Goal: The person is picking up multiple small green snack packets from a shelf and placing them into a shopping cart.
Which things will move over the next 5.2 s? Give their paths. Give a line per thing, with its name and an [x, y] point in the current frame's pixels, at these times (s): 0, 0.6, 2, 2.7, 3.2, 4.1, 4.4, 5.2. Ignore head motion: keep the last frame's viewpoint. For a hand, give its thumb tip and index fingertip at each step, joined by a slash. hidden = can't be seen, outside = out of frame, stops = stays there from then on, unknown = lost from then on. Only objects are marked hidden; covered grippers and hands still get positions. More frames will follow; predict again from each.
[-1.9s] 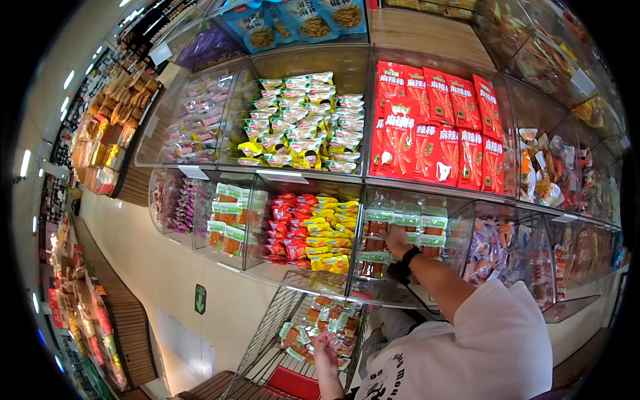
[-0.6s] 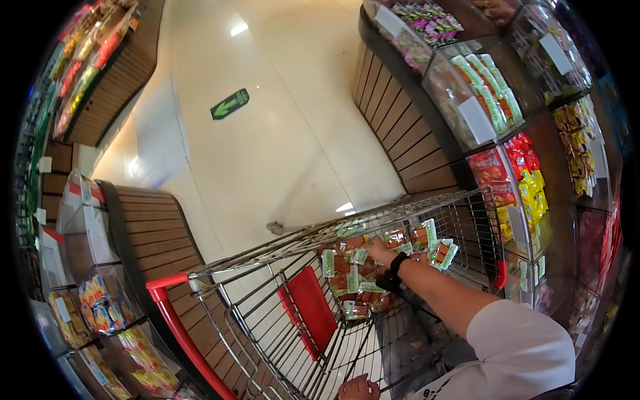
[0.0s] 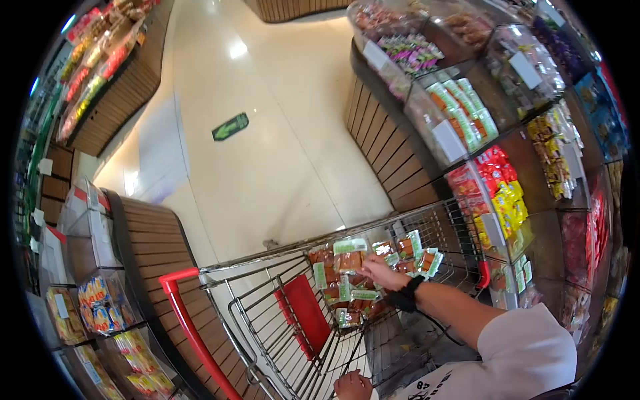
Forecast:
green and white snack packet: [350, 255] [542, 353] [542, 275] [517, 264] [529, 265] hidden hidden hidden
left hand: [362, 377]/[359, 375] [549, 336]/[542, 337] [542, 274]/[540, 265] [514, 265]/[518, 256] [525, 268]/[529, 259] [365, 389]/[360, 383] [344, 387]/[340, 382] [341, 385]/[339, 381]
right hand: [364, 263]/[365, 263] [547, 355]/[550, 351] [544, 286]/[539, 284] [516, 268]/[516, 271] [528, 268]/[527, 268] [490, 334]/[490, 329] [440, 312]/[436, 306] [347, 247]/[349, 247]

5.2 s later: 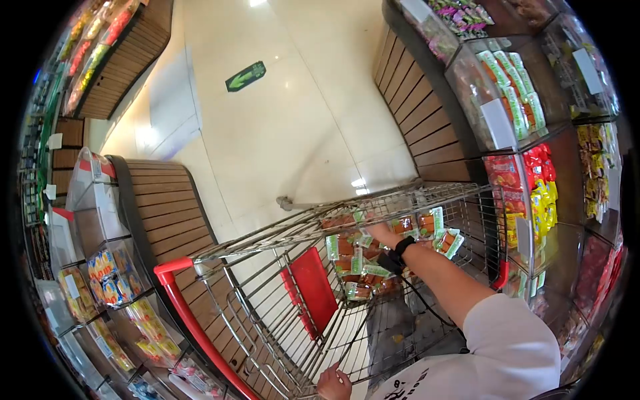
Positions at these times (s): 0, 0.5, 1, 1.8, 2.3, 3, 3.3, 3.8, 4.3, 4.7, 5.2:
green and white snack packet: [366, 222] [456, 351] hidden [556, 377] [553, 308] [531, 289] [528, 289] hidden hidden hidden hidden
left hand: [339, 374]/[337, 370] [446, 355]/[439, 337] outside/[551, 392] [554, 375]/[551, 380] [548, 302]/[547, 300] [533, 282]/[533, 276] [530, 287]/[536, 279] [549, 308]/[552, 303] [454, 369]/[461, 360] [341, 391]/[341, 384] [340, 377]/[337, 370]
right hand: [364, 221]/[367, 221] [479, 347]/[476, 341] unknown

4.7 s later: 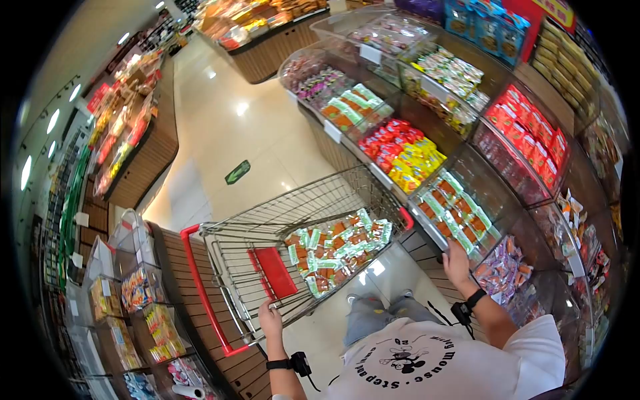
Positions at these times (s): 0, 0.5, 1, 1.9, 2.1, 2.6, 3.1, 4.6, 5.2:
green and white snack packet: hidden hidden [293, 233] [272, 264] [244, 309] [229, 365] [216, 373] [403, 248] [444, 195]
left hand: [272, 310]/[271, 302] [276, 306]/[275, 301] [277, 309]/[276, 311] [267, 306]/[265, 303] [250, 331]/[250, 325] [242, 377]/[239, 366] [250, 387]/[238, 362] [387, 275]/[401, 279] [376, 235]/[382, 235]
right hand: [446, 255]/[451, 241] [343, 242]/[342, 229] [300, 241]/[300, 234] [277, 260]/[278, 258] [245, 299]/[244, 297] [239, 372]/[230, 357] [230, 398]/[228, 393] [415, 254]/[412, 250] [448, 196]/[451, 203]

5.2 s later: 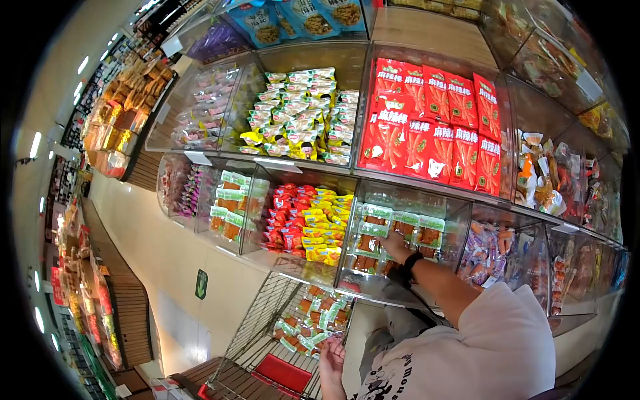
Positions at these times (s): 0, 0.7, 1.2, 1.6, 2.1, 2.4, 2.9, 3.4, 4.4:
green and white snack packet: hidden hidden hidden [305, 325] [258, 358] [273, 367] [346, 395] outside outside
left hand: [325, 344]/[331, 339] [307, 388]/[307, 386] outside/[304, 399] [302, 399]/[298, 395] [262, 375]/[262, 368] [271, 377]/[268, 369] outside/[325, 399] outside outside/[441, 395]
right hand: [378, 238]/[386, 239] [318, 300]/[316, 290] [305, 317]/[300, 310] [309, 324]/[308, 322] [265, 361]/[262, 350] [287, 399]/[274, 387] unknown

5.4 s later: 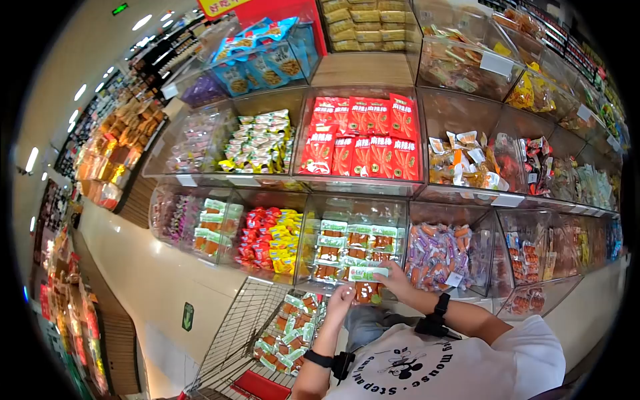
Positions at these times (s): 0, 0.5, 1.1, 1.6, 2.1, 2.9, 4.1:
green and white snack packet: [367, 282] [354, 249] [355, 249] hidden hidden hidden hidden
left hand: [351, 289]/[354, 288] [343, 259]/[341, 251] [345, 259]/[344, 252] [309, 353]/[308, 346] outside outside outside
right hand: [375, 276]/[381, 267] [357, 249]/[365, 243] [360, 255]/[368, 250] [361, 308]/[359, 296] [359, 310]/[355, 301] [274, 365]/[275, 361] outside

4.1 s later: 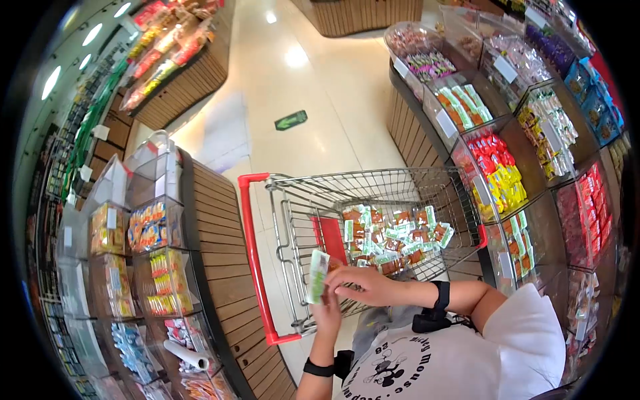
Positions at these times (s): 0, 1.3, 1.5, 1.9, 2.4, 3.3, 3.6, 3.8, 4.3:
green and white snack packet: [323, 277] [483, 314] [503, 287] [530, 276] [521, 266] hidden hidden hidden hidden
left hand: [339, 289]/[326, 273] [463, 334]/[475, 311] [487, 300]/[486, 279] [518, 277]/[518, 271] [514, 266]/[513, 267] [592, 160]/[587, 132] [571, 302]/[599, 257] outside [345, 286]/[331, 257]
right hand: [340, 294]/[335, 286] [487, 327]/[488, 324] [504, 317]/[513, 301] [541, 277]/[542, 277] [533, 269]/[535, 261] [530, 266]/[531, 261] [515, 273]/[519, 261] [488, 278]/[491, 264] [435, 264]/[434, 252]

